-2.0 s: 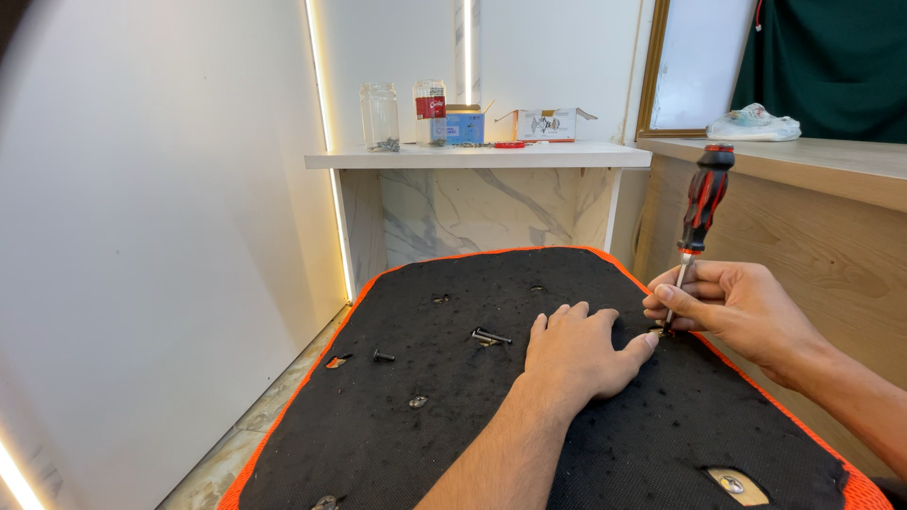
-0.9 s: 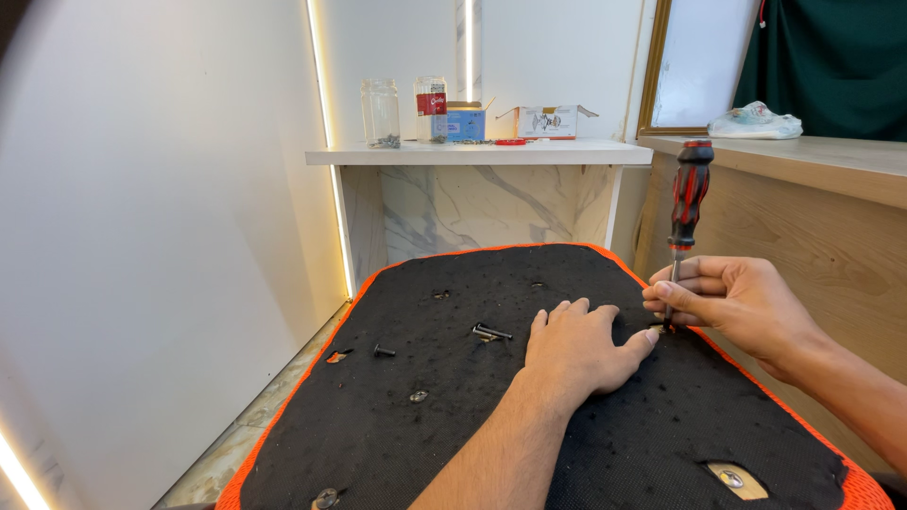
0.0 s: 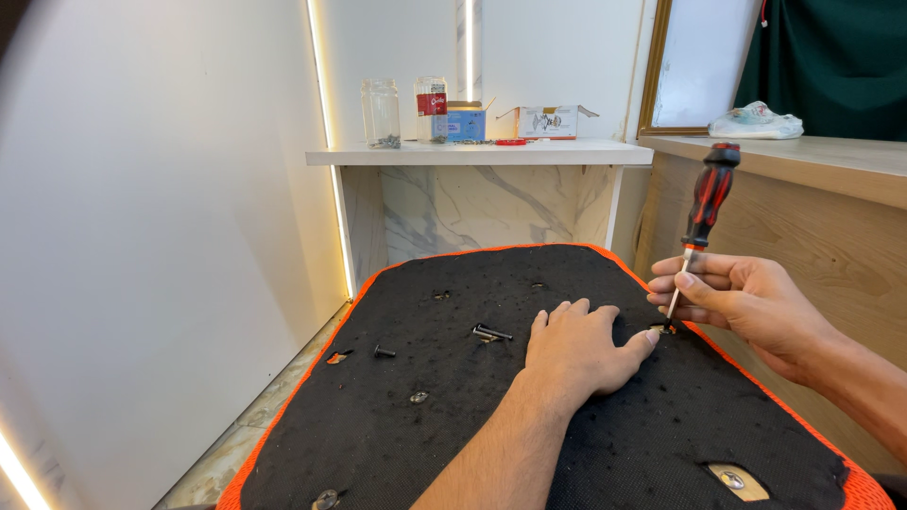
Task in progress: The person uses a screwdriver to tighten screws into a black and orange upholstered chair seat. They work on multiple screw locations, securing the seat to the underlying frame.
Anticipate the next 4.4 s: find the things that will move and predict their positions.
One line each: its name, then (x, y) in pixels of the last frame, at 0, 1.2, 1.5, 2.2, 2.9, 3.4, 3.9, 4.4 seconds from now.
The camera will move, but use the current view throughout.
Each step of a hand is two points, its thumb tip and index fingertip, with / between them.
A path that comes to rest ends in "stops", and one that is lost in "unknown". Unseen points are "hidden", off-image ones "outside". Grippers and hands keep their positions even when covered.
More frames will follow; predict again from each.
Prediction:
red and black screwdriver: (700, 225) (698, 226) (675, 226) (649, 339) (645, 214) (611, 240) (649, 227) (598, 243)
left hand: (655, 339)/(609, 318) (655, 339)/(610, 319) (657, 338)/(610, 315) (659, 360)/(646, 317) (588, 319)/(539, 286) (555, 314)/(519, 278) (482, 313)/(478, 291) (495, 317)/(482, 311)
right hand: (683, 275)/(661, 273) (675, 269)/(648, 281) (659, 278)/(654, 293) (656, 272)/(652, 314) (655, 270)/(622, 248) (642, 254)/(613, 273) (644, 248)/(618, 240) (600, 237)/(578, 249)

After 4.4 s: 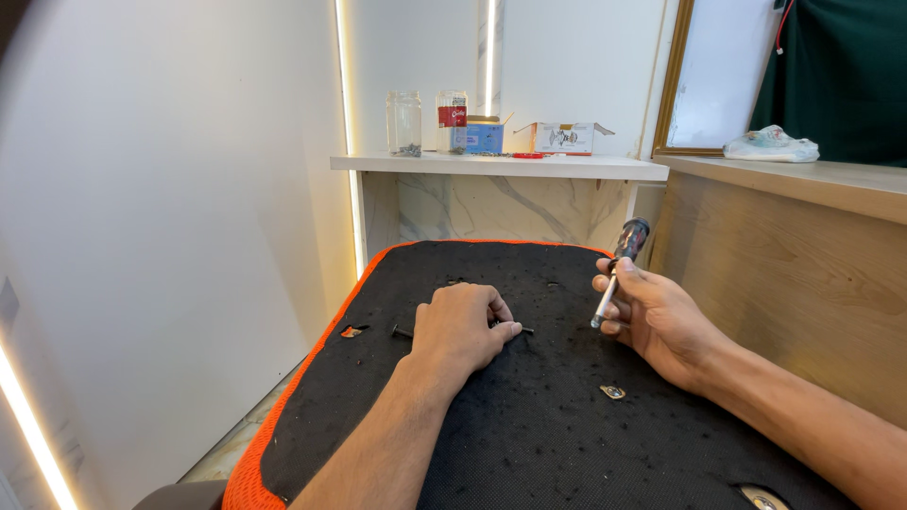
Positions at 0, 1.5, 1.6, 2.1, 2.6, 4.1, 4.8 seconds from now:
red and black screwdriver: (621, 264) (549, 236) (547, 236) (449, 231) (425, 251) (349, 234) (339, 235)
short black screw: (401, 333) hidden hidden (348, 316) hidden (312, 339) (311, 336)
left hand: (514, 334)/(501, 327) (418, 330)/(413, 322) (410, 320)/(406, 314) (361, 316)/(362, 303) (333, 338)/(324, 309) (324, 344)/(311, 331) (330, 344)/(314, 330)
right hand: (624, 257)/(600, 268) (545, 237)/(531, 247) (544, 236)/(531, 245) (444, 232)/(435, 244) (416, 256)/(413, 262) (328, 255)/(337, 245) (311, 269)/(321, 245)

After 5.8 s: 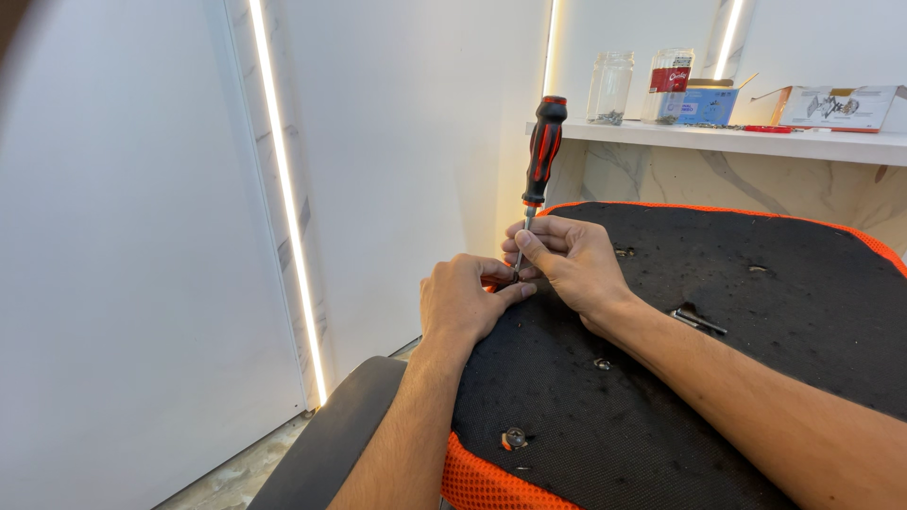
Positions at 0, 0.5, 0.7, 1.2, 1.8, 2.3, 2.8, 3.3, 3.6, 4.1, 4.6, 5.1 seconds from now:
right hand: (517, 233)/(510, 233) (527, 236)/(508, 232) (523, 237)/(516, 240) (516, 243)/(512, 243) (537, 180)/(564, 104) (508, 173)/(510, 97) (542, 175)/(567, 102) (517, 185)/(525, 110) (512, 173)/(517, 103) (522, 184)/(541, 106) (533, 164)/(555, 103) (514, 188)/(537, 114)

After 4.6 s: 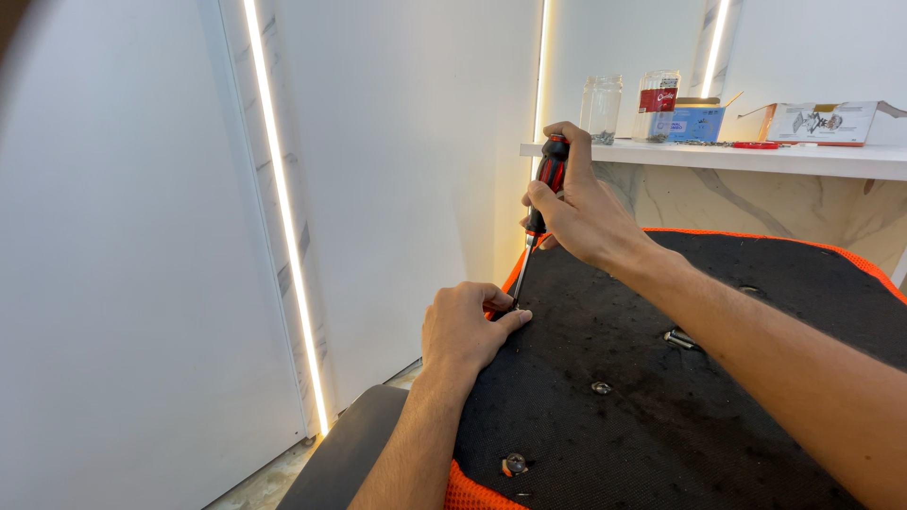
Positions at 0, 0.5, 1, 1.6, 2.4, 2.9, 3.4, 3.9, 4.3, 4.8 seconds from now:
left hand: (525, 318)/(509, 309) (525, 319)/(510, 312) (556, 325)/(499, 296) (554, 323)/(502, 297) (551, 323)/(503, 297) (528, 309)/(508, 293) (525, 308)/(504, 290) (525, 307)/(505, 290) (527, 309)/(509, 296) (527, 317)/(515, 303)
right hand: (531, 186)/(551, 126) (512, 209)/(533, 137) (520, 201)/(525, 127) (513, 202)/(528, 123) (522, 205)/(536, 140) (518, 199)/(537, 129) (527, 200)/(537, 126) (523, 202)/(540, 129) (512, 200)/(531, 122) (517, 207)/(516, 135)

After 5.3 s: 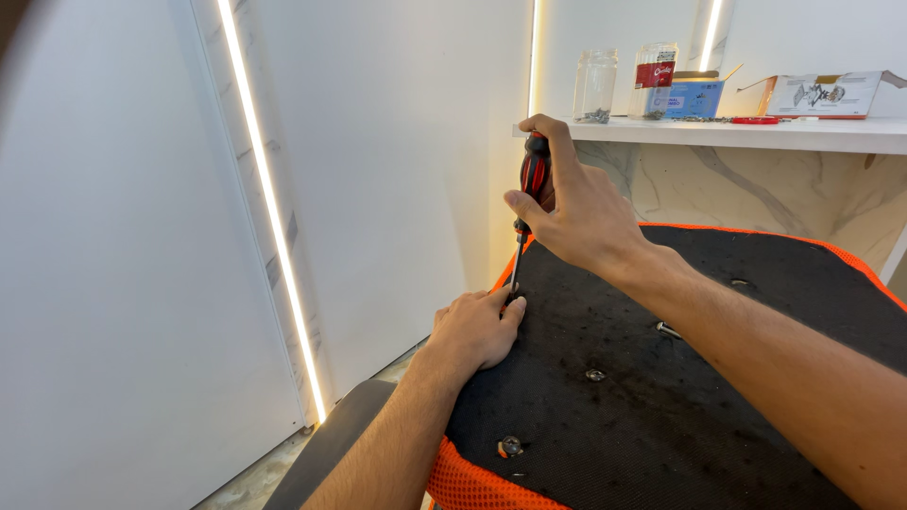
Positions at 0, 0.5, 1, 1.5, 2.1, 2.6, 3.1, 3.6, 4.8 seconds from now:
red and black screwdriver: (526, 210) (550, 214) (538, 212) (523, 210) (529, 210) stops
left hand: (520, 301)/(510, 298) (519, 303)/(508, 296) (518, 303)/(507, 303) (527, 307)/(506, 305) (559, 332)/(491, 299) (559, 334)/(494, 300) (557, 333)/(494, 300) (557, 332)/(502, 302) (556, 320)/(508, 287)
right hand: (519, 201)/(537, 133) (547, 195)/(573, 128) (535, 198)/(559, 140) (510, 175)/(523, 130) (518, 194)/(536, 128) (537, 186)/(546, 127) (526, 200)/(549, 130) (524, 187)/(537, 125) (531, 202)/(549, 127)

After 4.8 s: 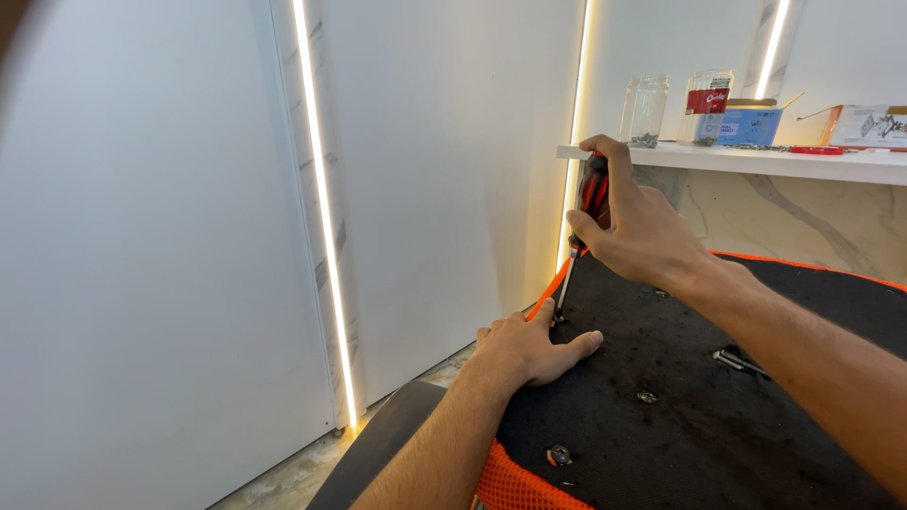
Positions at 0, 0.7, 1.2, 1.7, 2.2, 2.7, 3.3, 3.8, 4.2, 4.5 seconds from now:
left hand: (598, 340)/(547, 304) (595, 338)/(548, 303) (595, 338)/(546, 312) (597, 337)/(547, 308) (595, 336)/(534, 307) (594, 339)/(533, 311) (593, 338)/(535, 318) (593, 338)/(543, 316) stops
right hand: (580, 221)/(602, 150) (574, 216)/(602, 154) (565, 210)/(581, 131) (578, 217)/(605, 152) (567, 227)/(581, 144) (599, 218)/(606, 146) (608, 188)/(604, 147) (579, 222)/(607, 148) stops

